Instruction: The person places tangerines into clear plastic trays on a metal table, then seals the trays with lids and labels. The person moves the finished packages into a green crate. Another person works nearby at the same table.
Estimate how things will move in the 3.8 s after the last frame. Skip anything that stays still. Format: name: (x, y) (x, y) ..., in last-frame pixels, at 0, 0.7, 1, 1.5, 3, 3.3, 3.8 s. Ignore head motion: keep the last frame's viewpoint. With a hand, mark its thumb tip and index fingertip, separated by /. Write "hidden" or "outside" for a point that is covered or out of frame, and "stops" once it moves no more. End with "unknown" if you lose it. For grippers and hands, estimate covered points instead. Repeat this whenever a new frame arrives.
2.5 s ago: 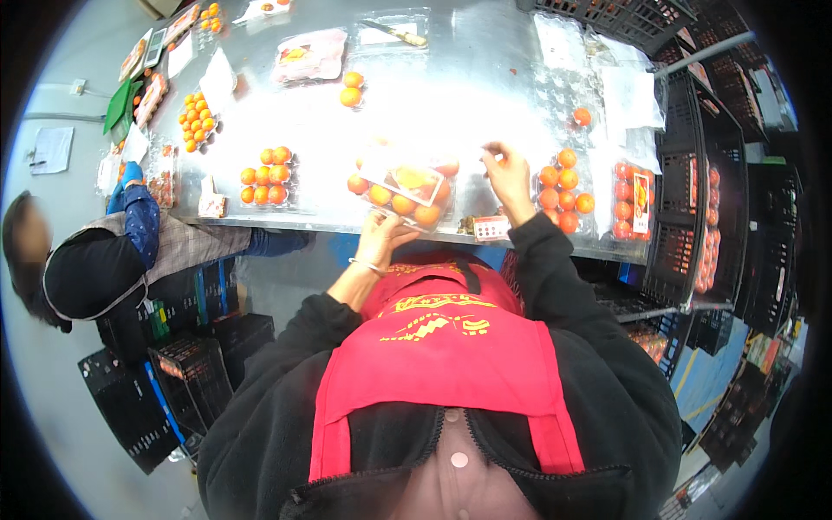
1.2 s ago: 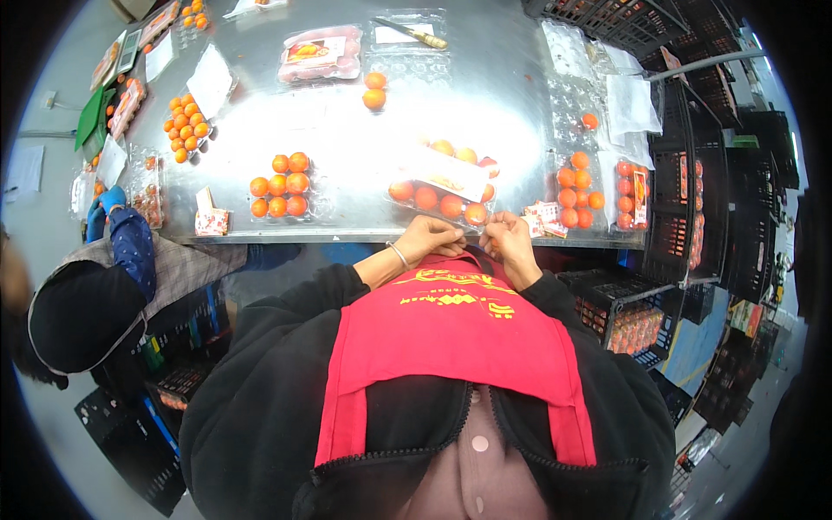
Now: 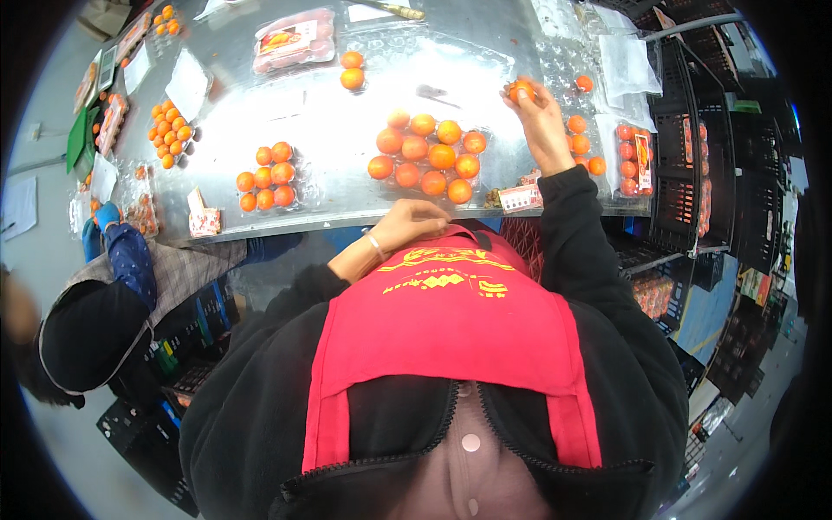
tangerine: (523, 92) (490, 108) (479, 111) (476, 96) hidden hidden hidden
tangerine: (398, 120) (398, 120) (398, 120) (398, 120) (403, 125) (413, 121) (399, 101)
left hand: (442, 219)/(446, 218) (369, 160)/(370, 139) (358, 150)/(359, 132) (383, 151)/(385, 139) (382, 120)/(401, 124) (415, 136)/(414, 102) (409, 93)/(419, 98)
right hand: (517, 89)/(517, 80) (480, 124)/(489, 99) (473, 126)/(482, 101) (471, 101)/(472, 85) (414, 137)/(407, 114) (428, 115)/(416, 121) (444, 105)/(437, 112)

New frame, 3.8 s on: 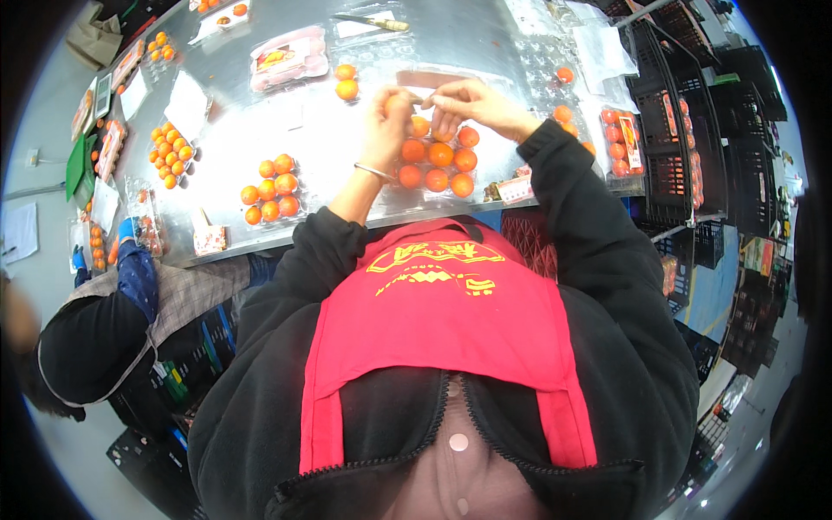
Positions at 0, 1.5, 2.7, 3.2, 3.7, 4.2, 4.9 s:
tangerine: (394, 104) (393, 124) (393, 124) hidden hidden hidden hidden
handful of tangerines: hidden hidden (487, 132) (484, 142) (481, 153) (440, 114) (388, 147)
left hand: (403, 95)/(412, 100) (404, 179)/(406, 159) (398, 220)/(409, 211) (386, 184)/(372, 161) (385, 183)/(377, 157) (384, 189)/(378, 166) (382, 191)/(378, 170)
right hand: (436, 103)/(430, 112) (444, 181)/(444, 165) (479, 131)/(464, 122) (461, 199)/(465, 168) (499, 125)/(462, 135) (423, 119)/(424, 112) (404, 159)/(399, 149)

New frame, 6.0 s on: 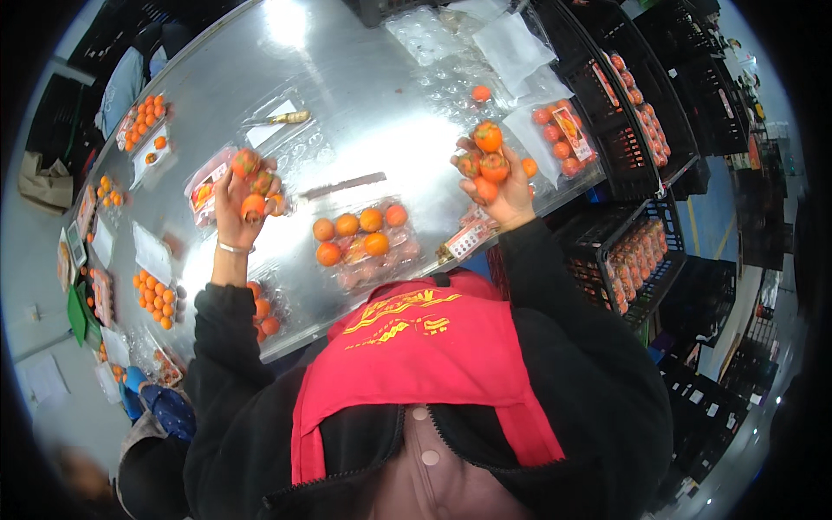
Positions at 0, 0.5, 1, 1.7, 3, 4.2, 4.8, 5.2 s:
handful of tangerines: (484, 161) (475, 117) (464, 97) (439, 114) (437, 103) (417, 99) (392, 119) (399, 114)
handful of tangerines: (257, 186) (406, 78) (397, 115) (366, 108) (376, 108) (351, 109) (338, 143) (344, 140)
left hand: (226, 170)/(258, 157) (414, 90)/(410, 87) (405, 134)/(399, 120) (378, 121)/(376, 104) (379, 120)/(376, 107) (348, 118)/(351, 111) (341, 150)/(339, 143) (338, 186)/(346, 173)
right hand: (506, 143)/(468, 135) (488, 96)/(456, 99) (472, 71)/(450, 79) (424, 83)/(423, 98) (423, 89)/(419, 86) (422, 82)/(404, 90) (399, 133)/(388, 113) (358, 164)/(350, 161)

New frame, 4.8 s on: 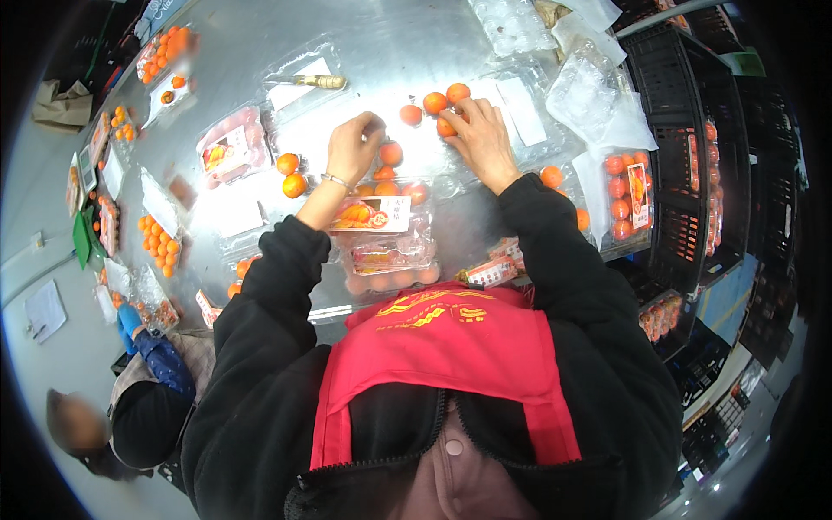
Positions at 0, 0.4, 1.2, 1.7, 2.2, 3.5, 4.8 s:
clear labelled clamshell tray of tangerines: (380, 212) (380, 212) (380, 212) (380, 212) (380, 212) (375, 259) (385, 261)
handful of tangerines: (377, 135) (385, 136) (402, 139) (426, 136) stops
yellow-orange tangerine: (289, 164) (289, 164) (289, 164) (289, 164) (289, 164) (289, 164) (304, 146)
left hand: (380, 133)/(379, 124) (368, 175)/(381, 163) (404, 148)/(408, 124) (425, 146)/(433, 124) (425, 145)/(435, 121) (348, 267)/(325, 233) (323, 152)/(301, 136)
right hand: (452, 134)/(445, 110) (397, 156)/(388, 151) (464, 134)/(451, 133) (436, 167)/(436, 149) (437, 166)/(443, 145) (429, 247)/(421, 210) (419, 197)/(417, 185)

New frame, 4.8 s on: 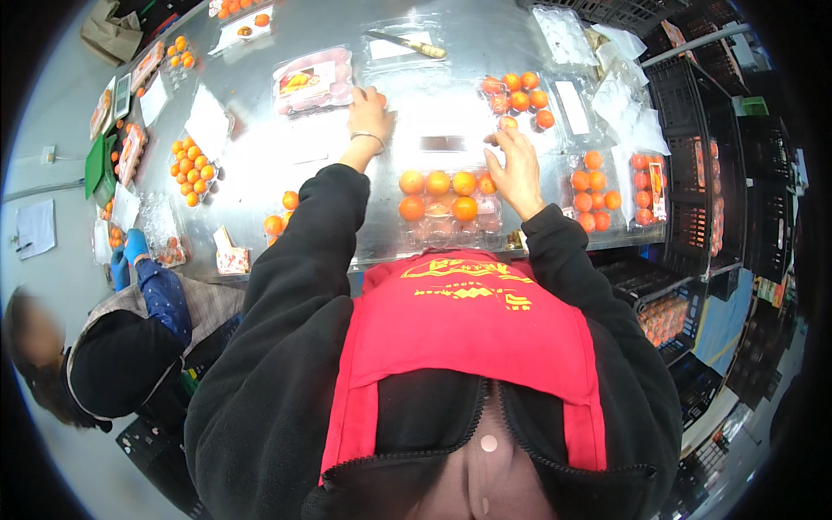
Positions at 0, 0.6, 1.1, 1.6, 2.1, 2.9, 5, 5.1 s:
clear labelled clamshell tray of tangerines: (450, 205) (450, 205) (450, 205) (450, 205) (452, 203) (422, 117) hidden hidden
yellow-orange tangerine: (380, 100) (419, 153) (462, 174) (503, 171) (488, 212) (451, 113) hidden hidden
yellow-orange tangerine: hidden (390, 162) (418, 194) (440, 208) (437, 205) (402, 120) hidden hidden
left hand: (392, 113)/(375, 93) (418, 163)/(412, 133) (429, 183)/(428, 168) (438, 224)/(444, 191) (428, 218)/(432, 193) (381, 98)/(366, 85) (507, 344)/(505, 340) (501, 350)/(498, 346)
right hand: (490, 153)/(491, 141) (474, 150)/(471, 139) (460, 187)/(452, 162) (497, 176)/(497, 159) (484, 222)/(498, 198) (459, 133)/(461, 112) (565, 375)/(566, 371) (581, 361)/(580, 356)

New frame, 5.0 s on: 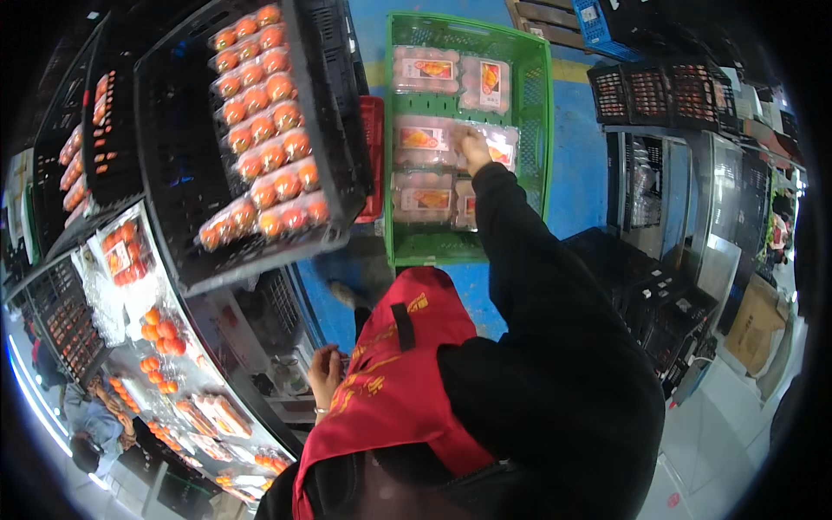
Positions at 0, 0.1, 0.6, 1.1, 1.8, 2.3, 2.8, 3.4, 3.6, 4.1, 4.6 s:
labelled clamshell pack with white liner: (426, 70) (426, 70) (437, 68) (462, 225) (281, 447) (227, 439) (222, 432) (218, 438) (219, 443) (221, 441) (213, 461)
white foam liner sheet: hidden hidden hidden hidden hidden hidden hidden hidden hidden (205, 438) (191, 412)
left hand: (329, 353)/(330, 348) (337, 358)/(339, 353) (348, 370)/(350, 367) (313, 354)/(320, 347) (293, 438)/(286, 430) (248, 410)/(245, 405) (249, 403)/(252, 401) (240, 400)/(243, 396) (241, 398)/(240, 396) (242, 399)/(240, 395) (253, 438)/(250, 433)
right hand: (457, 142)/(453, 138) (443, 107)/(438, 105) (436, 68)/(436, 66) (495, 209)/(476, 192) (259, 418)/(257, 401) (222, 434)/(219, 426) (218, 390)/(215, 382) (229, 394)/(227, 391) (229, 403)/(228, 400) (173, 431)/(178, 431) (185, 395)/(177, 392)

